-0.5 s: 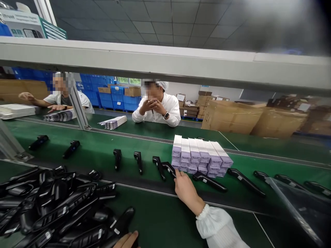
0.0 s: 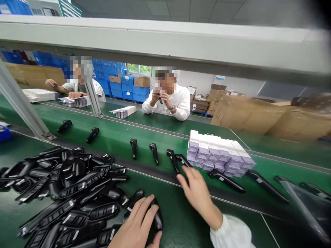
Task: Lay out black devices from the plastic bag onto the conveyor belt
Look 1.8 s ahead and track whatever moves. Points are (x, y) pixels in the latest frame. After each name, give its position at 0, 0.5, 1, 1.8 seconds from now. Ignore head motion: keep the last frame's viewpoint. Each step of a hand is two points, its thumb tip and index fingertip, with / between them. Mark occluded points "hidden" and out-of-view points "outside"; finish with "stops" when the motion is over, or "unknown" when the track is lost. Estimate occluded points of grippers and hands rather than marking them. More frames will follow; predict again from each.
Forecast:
black handheld device: (173, 161) (182, 162) (187, 161) (202, 166)
black handheld device: (155, 217) (134, 197) (143, 189) (169, 208)
left hand: (153, 229)/(159, 208) (142, 205)/(142, 190) (141, 191)/(143, 189) (168, 201)/(162, 215)
right hand: (182, 173)/(183, 165) (186, 170)/(183, 164) (194, 169)/(191, 159) (172, 206)/(165, 191)

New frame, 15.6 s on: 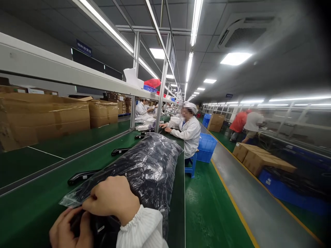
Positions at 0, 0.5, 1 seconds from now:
bunch of black devices: hidden (99, 228) (91, 228)
right hand: (86, 202)/(97, 203) (88, 194)/(98, 198) (89, 192)/(98, 195)

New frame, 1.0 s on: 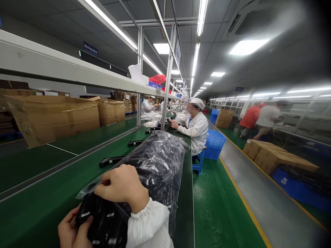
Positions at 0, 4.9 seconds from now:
clear plastic bag of black devices: (153, 169) (145, 204)
bunch of black devices: (101, 220) outside
right hand: (97, 188)/(106, 191) outside

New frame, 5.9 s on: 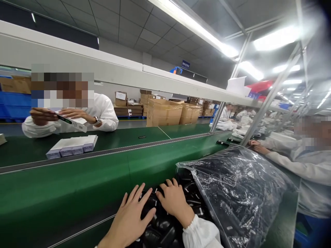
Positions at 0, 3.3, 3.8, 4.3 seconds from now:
bunch of black devices: (160, 224) outside outside outside
right hand: (159, 192)/(161, 187) outside outside/(69, 233) (128, 223)/(119, 208)

